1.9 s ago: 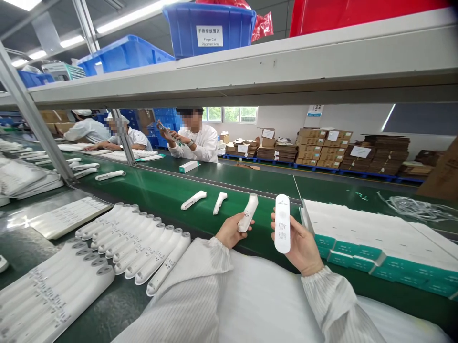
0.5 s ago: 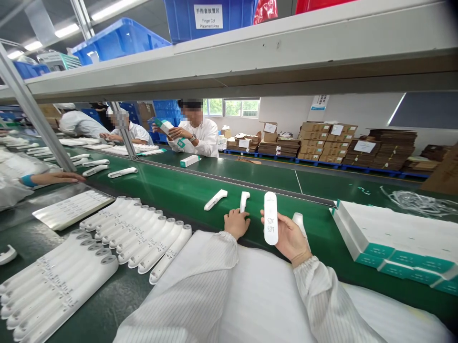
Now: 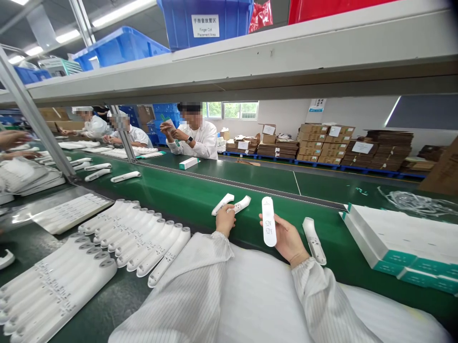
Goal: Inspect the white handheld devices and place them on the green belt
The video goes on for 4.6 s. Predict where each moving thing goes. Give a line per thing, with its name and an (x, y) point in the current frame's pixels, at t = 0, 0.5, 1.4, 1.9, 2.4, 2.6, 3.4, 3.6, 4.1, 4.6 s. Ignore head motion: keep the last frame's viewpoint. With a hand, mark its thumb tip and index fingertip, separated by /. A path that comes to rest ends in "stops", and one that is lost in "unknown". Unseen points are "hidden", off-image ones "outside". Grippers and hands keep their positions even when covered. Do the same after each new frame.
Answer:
white handheld device: (268, 221) (276, 222) (306, 218) stops
white handheld device: (240, 205) (255, 206) (280, 206) (288, 215) (290, 219) (289, 219) (275, 218) (281, 216) (290, 226) (303, 231)
white handheld device: (223, 203) (223, 203) (223, 203) (261, 211) (255, 213) (257, 213) (264, 212) (261, 216) (261, 209) (267, 212)
left hand: (236, 211)/(234, 207) (248, 220)/(255, 211) (274, 231)/(275, 211) (257, 224)/(260, 224) (250, 225)/(256, 215) (256, 222)/(258, 214) (280, 233)/(270, 215) (265, 216)/(265, 214) (259, 212)/(264, 207) (265, 217)/(270, 209)
right hand: (273, 215)/(265, 211) (271, 217)/(274, 211) (274, 209)/(279, 206) (291, 213)/(284, 203) (292, 214)/(282, 201) (292, 214)/(282, 201) (282, 215)/(274, 207) (287, 212)/(281, 205) (287, 225)/(291, 216) (282, 212)/(282, 209)

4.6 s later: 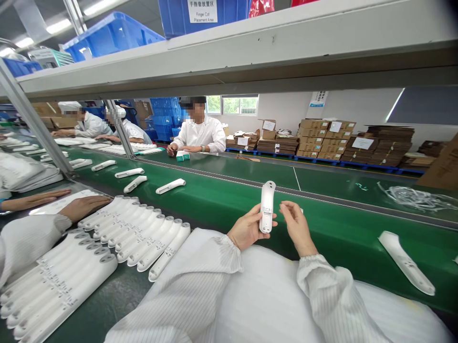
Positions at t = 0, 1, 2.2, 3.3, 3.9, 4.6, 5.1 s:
white handheld device: (302, 225) (369, 250) (369, 250) (369, 250) (369, 250) (369, 250) hidden
white handheld device: (267, 207) (280, 215) (335, 247) stops
white handheld device: (170, 186) (170, 186) (170, 186) (216, 197) (251, 200) (268, 206) (275, 208)
left hand: (264, 213)/(270, 205) (256, 213)/(259, 212) (254, 220)/(258, 216) (214, 207)/(212, 201) (249, 209)/(253, 205) (264, 223)/(268, 206) (272, 231)/(271, 207)
right hand: (281, 207)/(282, 204) (283, 208)/(275, 202) (258, 230)/(254, 232) (255, 231)/(251, 234) (262, 220)/(259, 219) (272, 211)/(268, 204) (276, 206)/(274, 206)

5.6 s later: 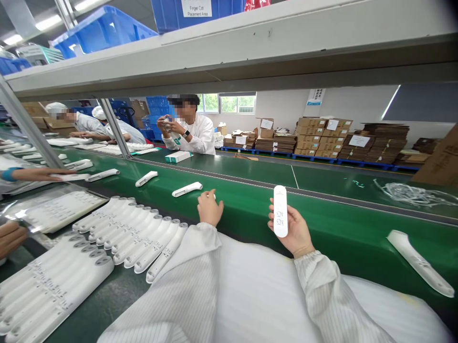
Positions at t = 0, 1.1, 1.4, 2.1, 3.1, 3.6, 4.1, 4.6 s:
white handheld device: (281, 211) (278, 222) (449, 257) stops
white handheld device: hidden (264, 210) (267, 210) (271, 217) (276, 219) (370, 249) stops
white handheld device: (187, 190) (187, 190) (187, 190) (187, 190) (252, 201) (264, 205) (266, 205) (276, 214)
left hand: (222, 203)/(218, 192) (263, 217)/(267, 207) (266, 227)/(267, 204) (234, 203)/(232, 190) (249, 207)/(254, 206) (263, 217)/(265, 206) (266, 220)/(267, 205) (259, 208)/(259, 206)
right hand: (285, 206)/(276, 198) (275, 223)/(278, 218) (278, 207)/(277, 205) (278, 208)/(269, 203) (271, 214)/(280, 206) (277, 212)/(276, 207) (274, 209)/(269, 202) (280, 206)/(272, 201)

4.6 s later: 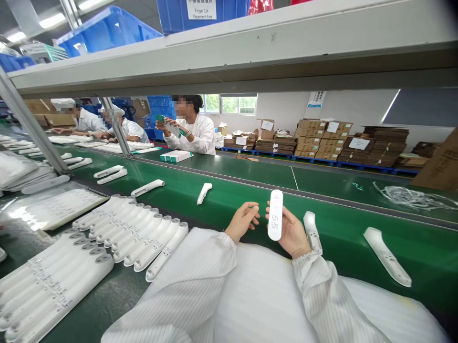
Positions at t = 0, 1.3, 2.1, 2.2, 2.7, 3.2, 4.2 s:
white handheld device: (276, 214) (279, 220) (295, 213) stops
white handheld device: (204, 192) (249, 199) (265, 200) (271, 202) (275, 213) (276, 214) (373, 250)
white handheld device: (147, 188) (147, 188) (147, 188) (147, 188) (147, 188) (147, 188) (215, 200)
left hand: (258, 208)/(259, 206) (250, 212)/(252, 203) (263, 220)/(264, 204) (268, 224)/(267, 205) (259, 209)/(260, 208) (257, 214)/(261, 212) (213, 206)/(214, 197)
right hand: (280, 206)/(272, 202) (274, 213)/(277, 210) (277, 206)/(276, 205) (276, 204)/(276, 205) (279, 206)/(272, 204) (279, 207)/(272, 205) (275, 216)/(272, 209)

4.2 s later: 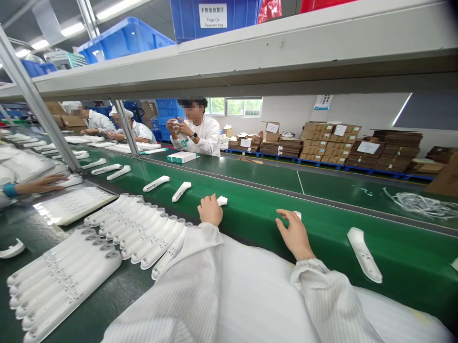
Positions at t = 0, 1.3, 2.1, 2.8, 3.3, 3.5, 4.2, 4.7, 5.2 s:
white handheld device: (220, 201) (276, 208) (286, 215) (290, 220) (285, 221) (287, 221) (438, 268) stops
white handheld device: (181, 191) (181, 191) (217, 197) (256, 202) (263, 202) (268, 203) (279, 209) (279, 210) (285, 216)
left hand: (218, 207)/(219, 198) (273, 225)/(271, 206) (216, 208)/(215, 204) (249, 209)/(254, 208) (258, 213)/(261, 206) (264, 219)/(267, 208) (272, 232)/(274, 212) (273, 233)/(275, 212) (265, 217)/(261, 203)
right hand: (280, 220)/(277, 212) (274, 211)/(278, 207) (287, 210)/(277, 206) (289, 208)/(278, 206) (286, 210)/(274, 216) (282, 215)/(282, 212) (283, 210)/(280, 207) (282, 210)/(276, 202) (289, 207)/(278, 206)

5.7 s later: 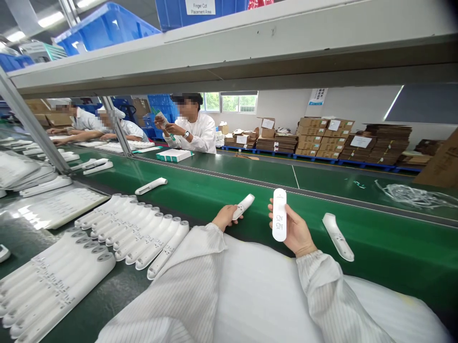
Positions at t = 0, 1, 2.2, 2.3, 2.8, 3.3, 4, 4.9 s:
white handheld device: (279, 214) (333, 239) stops
white handheld device: (243, 206) (273, 204) (276, 213) (277, 216) (284, 222) (297, 227) (305, 223) (304, 214)
white handheld device: (151, 186) (151, 186) (151, 186) (151, 186) (151, 186) (151, 186) (229, 202) (248, 195)
left hand: (238, 206)/(241, 210) (271, 229)/(267, 202) (263, 212)/(265, 214) (263, 214)/(264, 214) (263, 219)/(264, 217) (228, 205)/(229, 194) (223, 204)/(225, 205) (248, 206)/(250, 194)
right hand: (283, 204)/(271, 202) (272, 206)/(271, 204) (274, 209)/(273, 204) (271, 214)/(278, 205) (278, 217)/(280, 209) (259, 231)/(254, 230) (302, 218)/(303, 224) (301, 212)/(303, 207)

